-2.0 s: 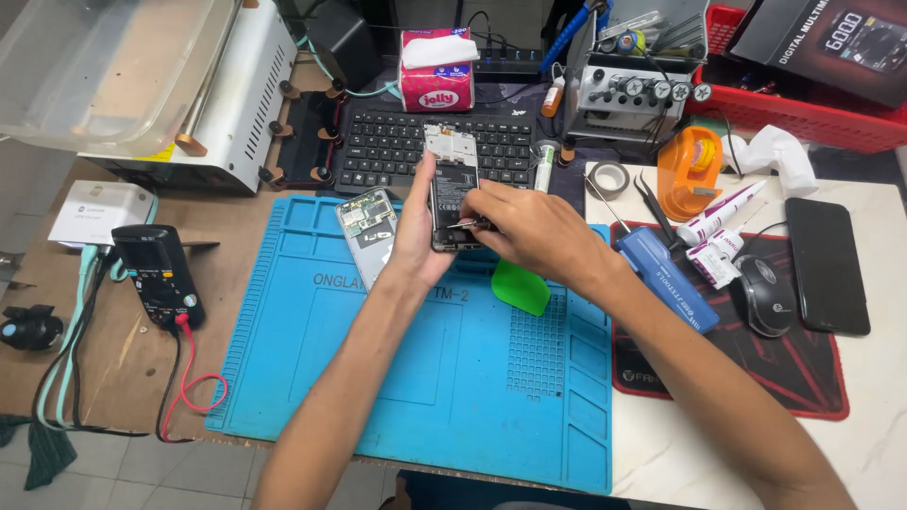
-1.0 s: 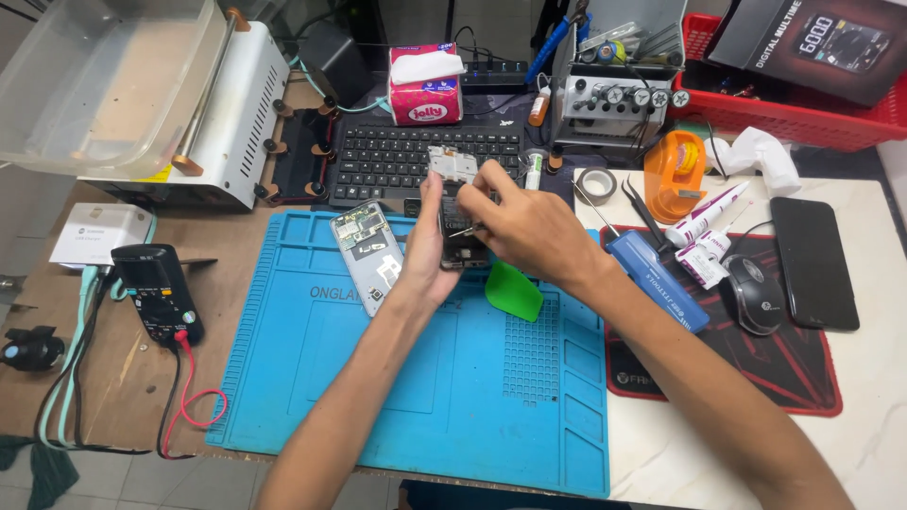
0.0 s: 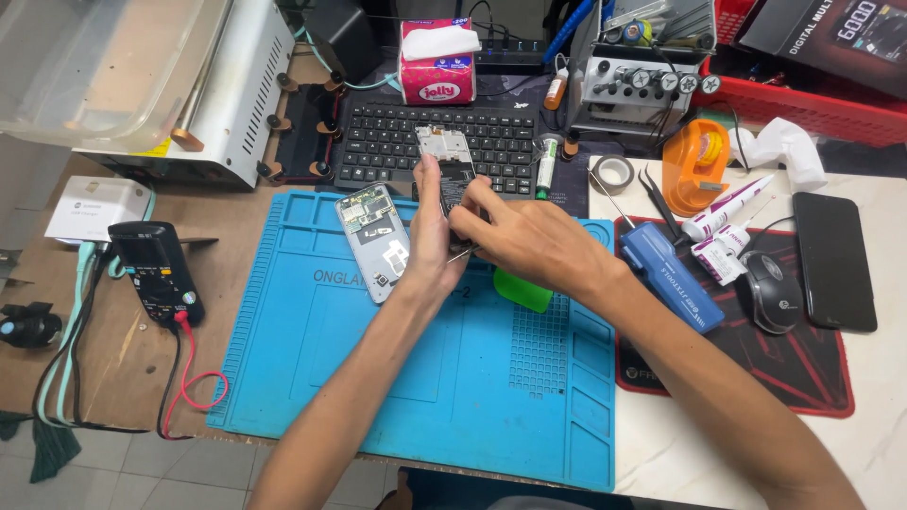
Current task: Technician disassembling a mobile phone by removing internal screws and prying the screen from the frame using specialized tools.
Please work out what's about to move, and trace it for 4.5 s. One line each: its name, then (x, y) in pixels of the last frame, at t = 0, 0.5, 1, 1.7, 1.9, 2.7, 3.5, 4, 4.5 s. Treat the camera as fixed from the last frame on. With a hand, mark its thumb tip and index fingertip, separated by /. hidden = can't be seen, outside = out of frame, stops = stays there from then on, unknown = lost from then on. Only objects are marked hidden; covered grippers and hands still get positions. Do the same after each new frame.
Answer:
phone screen and frame assembly: (452, 187) (450, 179) (459, 172) (445, 178) (435, 171) (375, 129) (290, 135) (307, 135) (342, 141)
black phone battery: (455, 191) (455, 182) (462, 178) (462, 179) (450, 172) (467, 173) (371, 256) (368, 262) (378, 249)
black precision screwdriver: (466, 252) (464, 258) (466, 252) (476, 240) (482, 250) (528, 177) (425, 230) (419, 254) (436, 246)
black phone speaker cover: hidden hidden hidden (451, 235) (442, 229) hidden (336, 185) (348, 184) (375, 192)
left hand: (423, 156)/(444, 156) (420, 156)/(445, 151) (429, 149)/(447, 144) (416, 144)/(434, 137) (404, 142)/(429, 125) (389, 129)/(363, 99) (265, 119)/(278, 100) (275, 120)/(281, 108) (307, 123)/(353, 118)
right hand: (487, 243)/(472, 227) (483, 226)/(463, 229) (487, 225)/(468, 224) (499, 196)/(463, 209) (486, 204)/(471, 222) (490, 174)/(495, 169) (393, 255)/(402, 243) (395, 272)/(393, 239) (416, 262)/(414, 232)

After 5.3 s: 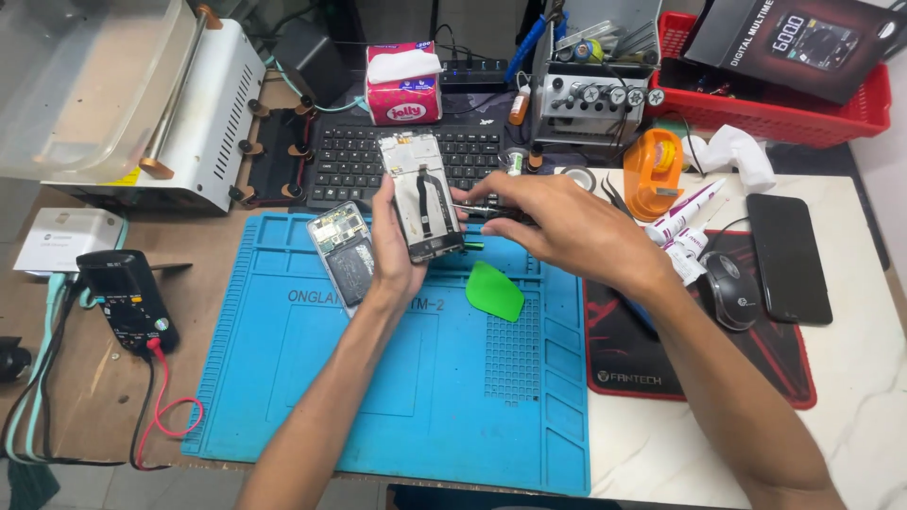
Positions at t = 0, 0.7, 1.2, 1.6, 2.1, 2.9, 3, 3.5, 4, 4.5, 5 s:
phone screen and frame assembly: (421, 197) (405, 167) (411, 170) (414, 168) (418, 168) (423, 170) (424, 170) (422, 171) (370, 159) (328, 152) (348, 154)
black precision screwdriver: (503, 213) (491, 215) (492, 218) (481, 225) (481, 221) (468, 223) (482, 230) (483, 228) (448, 252) (442, 239) (436, 225)
black phone speaker cover: (437, 246) (424, 226) (429, 230) (425, 228) (426, 227) (429, 230) (429, 231) (430, 230) (390, 213) (358, 206) (373, 207)
left hand: (386, 177)/(448, 176) (358, 159)/(425, 147) (365, 165)/(428, 145) (379, 165)/(409, 135) (379, 166)/(406, 133) (387, 167)/(414, 133) (387, 166)/(414, 133) (382, 166)/(413, 134) (331, 154)/(390, 127) (284, 150)/(357, 121) (318, 151)/(370, 129)
right hand: (486, 222)/(472, 203) (473, 223)/(462, 212) (472, 226)/(464, 216) (472, 248)/(478, 212) (455, 216)/(478, 220) (475, 206)/(493, 236) (472, 246)/(476, 213) (463, 230)/(472, 232) (435, 268)/(453, 254) (394, 290)/(409, 288) (448, 240)/(432, 230)

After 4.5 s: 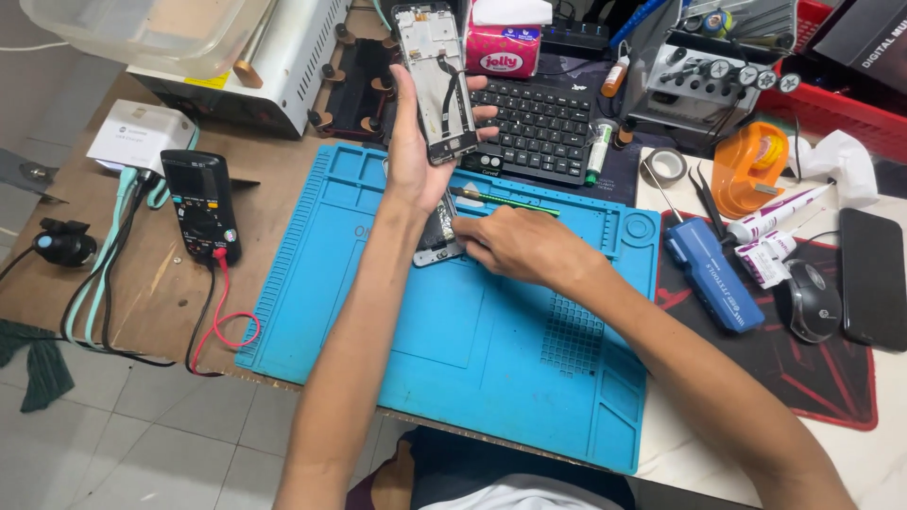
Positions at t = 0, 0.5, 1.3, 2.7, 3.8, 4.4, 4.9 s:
phone screen and frame assembly: (435, 84) (452, 90) (495, 111) stops
black precision screwdriver: (532, 196) (530, 181) (582, 174) (559, 197) (551, 201) (559, 199) (564, 196)
black phone speaker cover: (452, 147) (465, 152) (496, 175) (505, 180) stops
left hand: (398, 71)/(467, 57) (426, 81)/(479, 68) (457, 94)/(513, 88) (474, 107)/(481, 76) (474, 108)/(479, 72) stops
right hand: (464, 242)/(479, 243) (542, 197)/(522, 186) (563, 180)/(553, 164) (541, 202)/(539, 189) (548, 182)/(551, 216) (543, 212)/(550, 183) (539, 187)/(548, 205)

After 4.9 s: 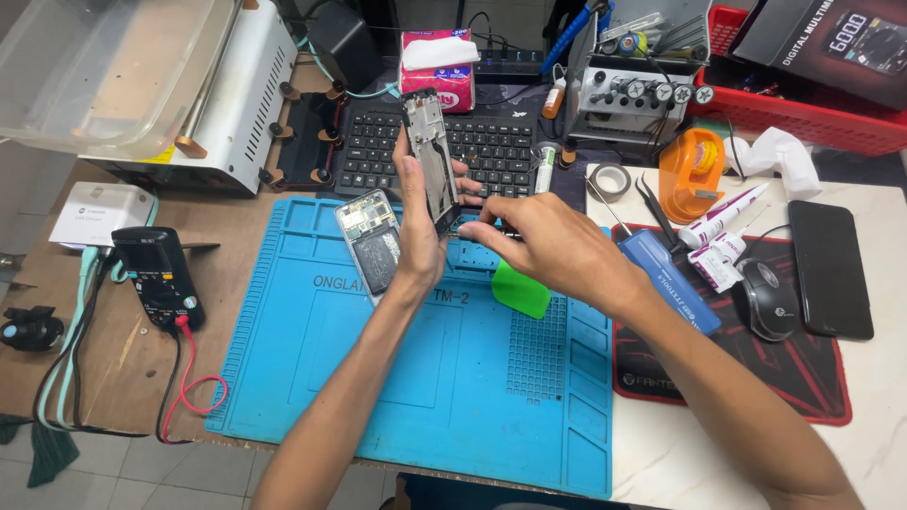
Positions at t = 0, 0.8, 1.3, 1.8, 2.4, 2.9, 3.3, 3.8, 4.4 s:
phone screen and frame assembly: (431, 159) (433, 161) (430, 157) (429, 158) (388, 150) (363, 144) (363, 140) (378, 140) (391, 143)
black precision screwdriver: (499, 232) (500, 238) (493, 238) (484, 241) (444, 265) (447, 258) (449, 253) (452, 245) (467, 202)
black phone speaker cover: (448, 221) (449, 221) (445, 218) (443, 219) (409, 205) (388, 198) (390, 200) (400, 207) (412, 209)
left hand: (403, 165)/(408, 123) (402, 163)/(408, 126) (392, 161)/(406, 121) (378, 163)/(405, 118) (337, 147)/(381, 111) (309, 141)/(374, 111) (308, 139)/(394, 118) (319, 139)/(415, 116) (336, 140)/(415, 114)
right hand: (472, 227)/(487, 242) (474, 240)/(485, 231) (473, 229)/(495, 251) (460, 254)/(471, 234) (448, 278)/(460, 275) (420, 284)/(438, 283) (419, 282)/(435, 283) (453, 260)/(478, 264) (452, 231)/(463, 197)

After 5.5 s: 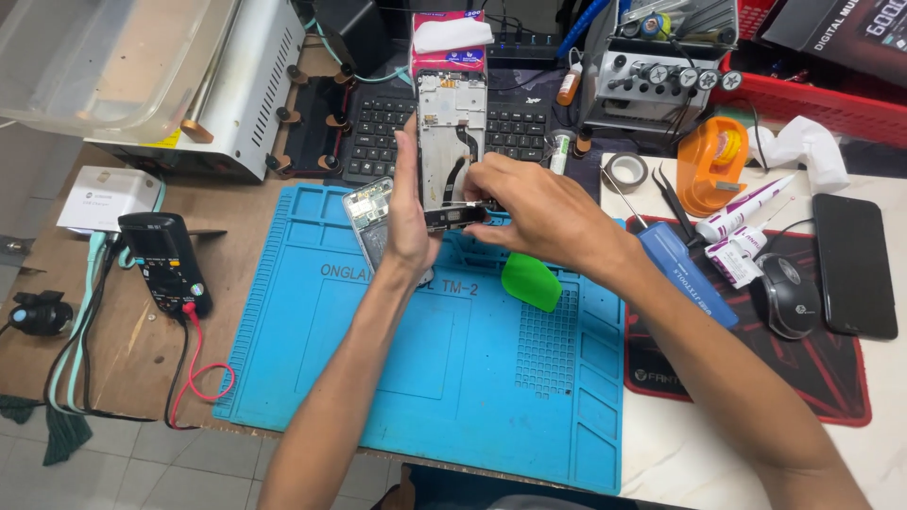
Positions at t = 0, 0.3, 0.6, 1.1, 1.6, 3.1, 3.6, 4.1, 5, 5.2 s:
phone screen and frame assembly: (452, 149) (455, 151) (456, 152) (425, 131) (370, 120) (423, 137) (426, 148) (424, 147) (432, 153) (430, 153)
black precision screwdriver: (497, 215) (498, 209) (501, 211) (489, 209) (464, 247) (500, 196) (474, 213) (474, 211) (474, 217) (468, 222)
black phone speaker cover: (455, 217) (460, 216) (462, 218) (455, 225) (419, 261) (421, 279) stops
small green circuit board: hidden hidden hidden (443, 200) (403, 177) (445, 194) (445, 200) stops
left hand: (395, 139)/(432, 98) (408, 138)/(435, 100) (404, 139)/(434, 100) (385, 134)/(417, 97) (323, 122)/(397, 97) (386, 133)/(426, 104) (396, 143)/(413, 118) (388, 142)/(423, 120) (394, 143)/(422, 123) (399, 148)/(419, 124)
right hand: (476, 232)/(475, 200) (481, 231)/(479, 204) (481, 231)/(482, 204) (489, 236)/(486, 222) (446, 259)/(445, 252) (479, 188)/(472, 188) (474, 206)/(484, 202) (470, 198)/(482, 201) (476, 217)/(483, 209) (471, 215)/(478, 205)

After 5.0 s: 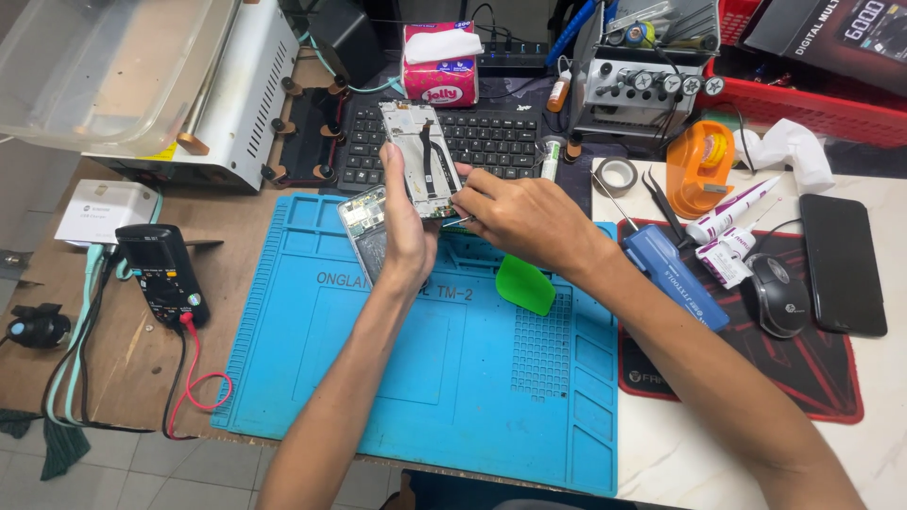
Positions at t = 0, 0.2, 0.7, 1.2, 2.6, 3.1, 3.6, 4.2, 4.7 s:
phone screen and frame assembly: (422, 159) (420, 159) (416, 156) (412, 148) (366, 134) (425, 145) (412, 140) (418, 140) (423, 142)
black precision screwdriver: (463, 221) (459, 226) (476, 217) (482, 199) (462, 200) (514, 202) (473, 211) (472, 216) (487, 223)
small green circuit board: (439, 208) (435, 209) (430, 204) (433, 198) (414, 278) stops
left hand: (384, 149)/(412, 129) (389, 154)/(409, 131) (373, 143)/(431, 132) (374, 141)/(414, 115) (322, 130)/(393, 112) (387, 143)/(418, 115) (368, 140)/(403, 107) (379, 143)/(409, 108) (384, 146)/(417, 111)
right hand: (466, 221)/(472, 213) (461, 219)/(467, 209) (451, 227)/(448, 210) (451, 193)/(447, 188) (483, 214)/(452, 193) (518, 216)/(513, 197) (482, 226)/(469, 196) (478, 227)/(466, 206) (498, 157)/(491, 153)

